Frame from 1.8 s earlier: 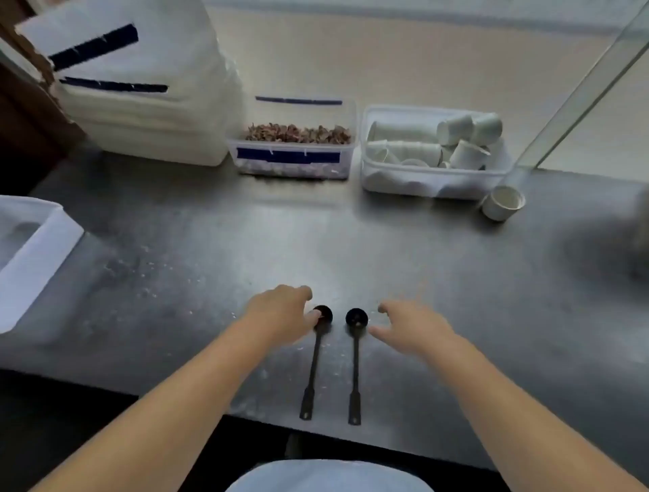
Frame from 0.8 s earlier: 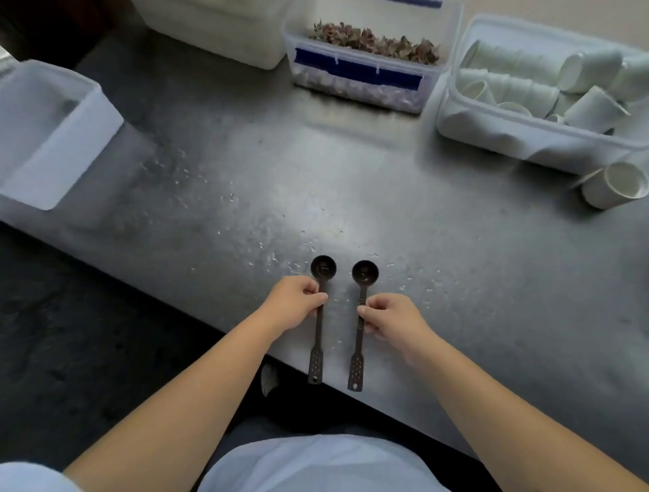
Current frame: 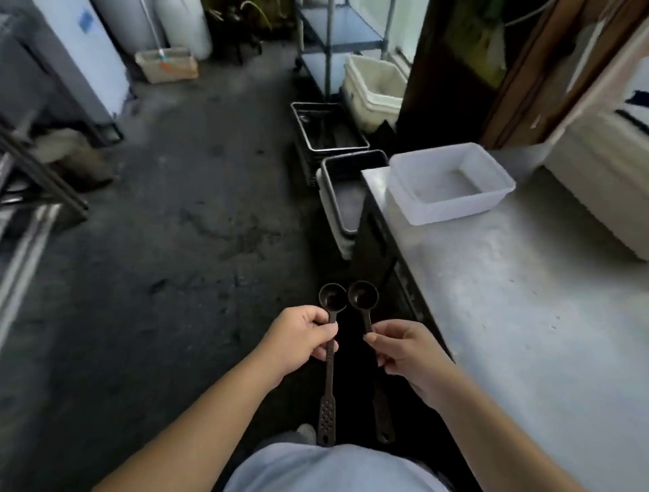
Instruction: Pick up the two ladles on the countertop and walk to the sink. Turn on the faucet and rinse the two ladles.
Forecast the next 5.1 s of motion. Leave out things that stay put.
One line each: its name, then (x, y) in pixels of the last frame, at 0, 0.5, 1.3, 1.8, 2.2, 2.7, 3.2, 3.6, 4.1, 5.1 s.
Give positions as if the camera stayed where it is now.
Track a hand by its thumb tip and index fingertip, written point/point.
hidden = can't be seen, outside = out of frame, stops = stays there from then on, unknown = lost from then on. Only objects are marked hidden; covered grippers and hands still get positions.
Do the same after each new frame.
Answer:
dark long-handled ladle: (330, 363) (128, 310) outside outside outside outside outside outside outside outside
dark long-handled ladle: (373, 362) (164, 286) outside outside outside outside outside outside outside outside
left hand: (336, 326)/(339, 331) (139, 290)/(144, 294) outside outside outside outside outside outside outside outside
right hand: (364, 333)/(362, 343) (171, 284)/(166, 287) outside outside outside outside outside outside outside outside

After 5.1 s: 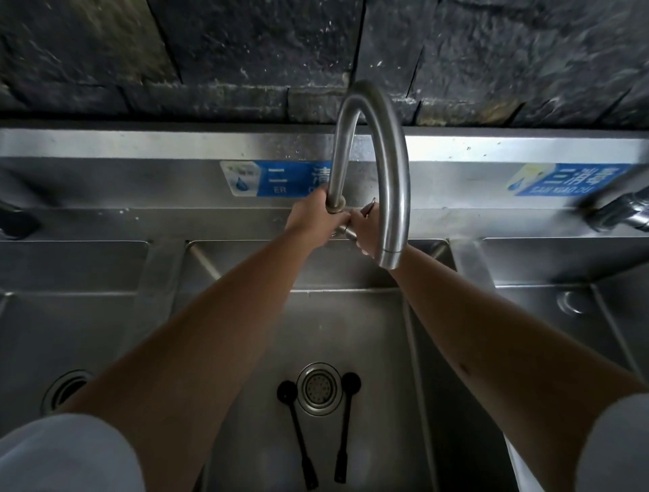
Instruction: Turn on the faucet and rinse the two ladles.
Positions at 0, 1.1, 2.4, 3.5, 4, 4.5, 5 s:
dark long-handled ladle: (346, 426) (346, 426) (346, 420) (373, 482) (375, 488) (372, 440) (368, 364)
left hand: (347, 213)/(338, 202) (347, 212)/(339, 195) (348, 422)/(353, 422) (365, 397)/(366, 408) (362, 399)/(362, 404) (370, 377)/(382, 393) (363, 306)/(375, 311)
right hand: (358, 216)/(357, 222) (365, 222)/(358, 227) (342, 418)/(344, 424) (363, 448)/(352, 453) (362, 447)/(352, 455) (360, 395)/(348, 400) (351, 321)/(340, 315)

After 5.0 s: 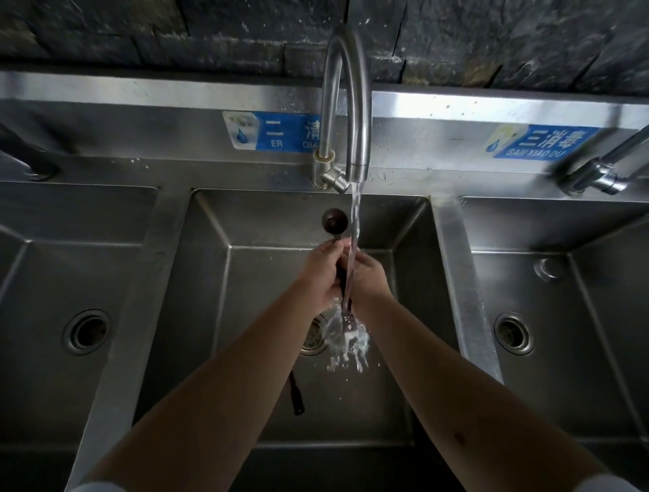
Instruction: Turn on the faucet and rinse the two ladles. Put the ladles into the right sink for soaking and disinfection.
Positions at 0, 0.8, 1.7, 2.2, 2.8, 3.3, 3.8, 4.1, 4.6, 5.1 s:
dark long-handled ladle: (342, 272) (356, 386) (345, 241) (349, 348) (406, 351) (555, 355) (517, 384) (504, 389) (513, 378) (513, 378)
left hand: (346, 245)/(357, 249) (347, 343)/(358, 345) (342, 228)/(355, 219) (348, 326)/(349, 332) (400, 360)/(410, 349) (551, 344)/(548, 333) (519, 379)/(518, 376) (508, 383)/(507, 381) (544, 352)/(518, 327) (432, 311)/(419, 281)
right hand: (335, 256)/(325, 250) (352, 372)/(339, 375) (340, 241)/(332, 238) (346, 343)/(328, 349) (403, 363)/(397, 375) (551, 361)/(547, 360) (519, 385)/(521, 393) (510, 393)/(506, 393) (549, 357)/(544, 365) (439, 325)/(439, 294)

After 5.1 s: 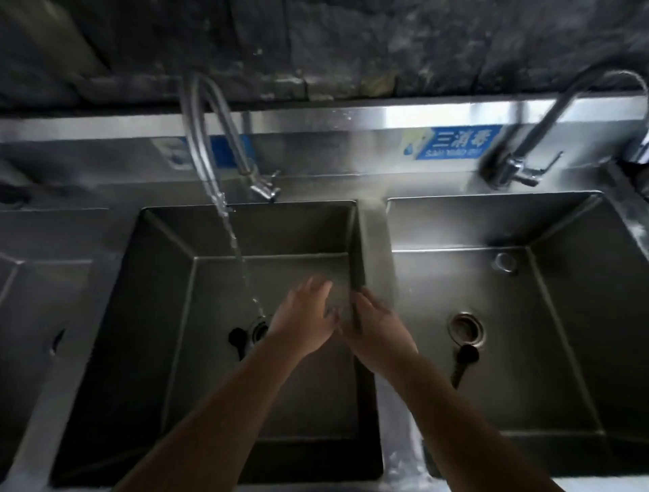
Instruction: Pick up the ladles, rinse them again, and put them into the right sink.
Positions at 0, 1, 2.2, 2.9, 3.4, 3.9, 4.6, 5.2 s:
dark long-handled ladle: (240, 347) (241, 368) (270, 389) (285, 375) (279, 362) (258, 295) (267, 305) (279, 374)
left hand: (336, 307)/(330, 279) (236, 356)/(235, 356) (267, 368)/(265, 371) (271, 334)/(277, 333) (282, 329)/(285, 330) (253, 287)/(263, 286) (264, 293)/(263, 290) (274, 355)/(276, 347)
right hand: (341, 319)/(350, 290) (240, 369)/(245, 372) (263, 376)/(258, 381) (273, 364)/(270, 367) (266, 351)/(268, 355) (252, 312)/(254, 296) (252, 314)/(262, 307) (275, 378)/(263, 383)

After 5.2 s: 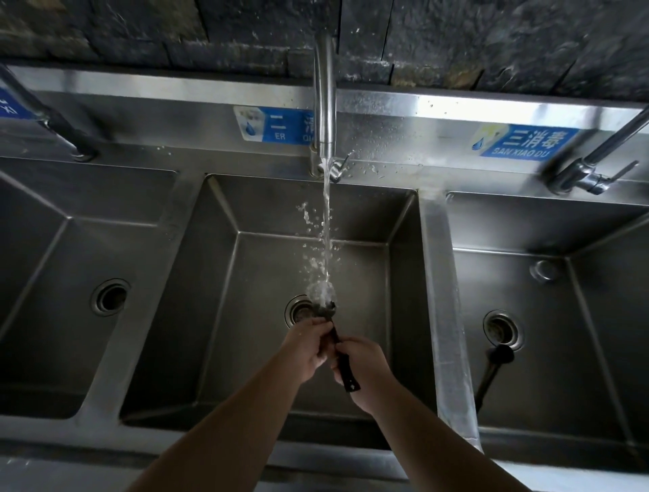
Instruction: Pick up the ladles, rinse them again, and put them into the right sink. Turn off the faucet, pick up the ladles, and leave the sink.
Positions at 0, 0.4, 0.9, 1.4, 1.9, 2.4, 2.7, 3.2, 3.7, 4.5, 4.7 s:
dark long-handled ladle: (338, 345) (334, 336) (364, 341) (484, 338) (497, 357) (468, 361) (477, 358) (477, 349) stops
left hand: (332, 327)/(334, 321) (337, 327)/(345, 323) (370, 328)/(372, 326) (476, 325)/(481, 317) (495, 352)/(491, 352) (465, 358)/(464, 357) (479, 349)/(466, 343) (513, 284)/(488, 261) (332, 261)/(315, 256) (323, 165)/(321, 139) (310, 179)/(326, 142)
right hand: (336, 348)/(325, 351) (328, 338)/(324, 328) (359, 347)/(351, 339) (480, 341)/(476, 331) (496, 359)/(496, 365) (470, 364)/(472, 371) (482, 359)/(480, 371) (479, 299)/(485, 271) (324, 284)/(332, 256) unknown

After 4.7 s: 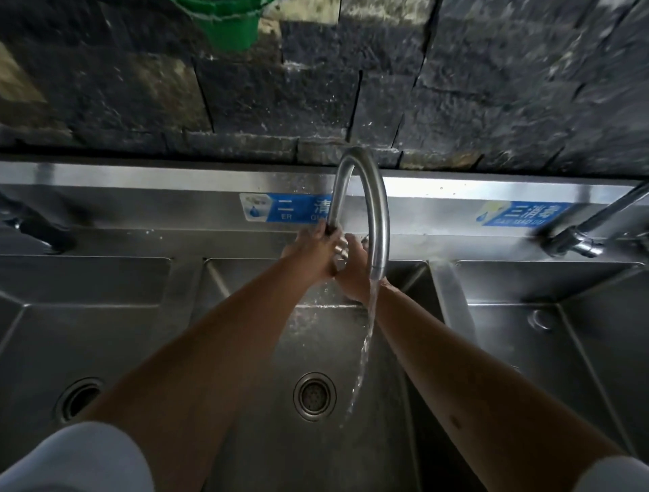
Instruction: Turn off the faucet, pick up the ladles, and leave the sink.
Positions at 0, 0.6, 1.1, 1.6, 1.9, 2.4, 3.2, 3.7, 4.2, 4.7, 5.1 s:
dark long-handled ladle: (508, 427) (508, 427) (508, 427) (508, 427) (508, 427) (508, 427) (508, 427) (495, 430) (513, 428) (577, 427) (569, 452)
dark long-handled ladle: (528, 448) (528, 448) (528, 448) (528, 448) (528, 448) (528, 448) (528, 448) (520, 449) (539, 442) (632, 448) outside
left hand: (326, 266)/(340, 226) (338, 281)/(343, 227) (351, 306)/(347, 264) (347, 423)/(338, 366) outside/(332, 417) outside/(384, 457) (545, 443)/(526, 431) (500, 423)/(487, 413) (512, 412)/(516, 415) (582, 400)/(589, 408) (573, 420)/(582, 422)
right hand: (339, 266)/(348, 238) (335, 270)/(338, 237) (345, 304)/(345, 265) (361, 435)/(361, 372) outside/(367, 426) outside/(441, 480) (557, 459)/(550, 456) (517, 438)/(516, 443) (540, 430)/(532, 433) (623, 424)/(617, 427) (620, 440)/(627, 447)

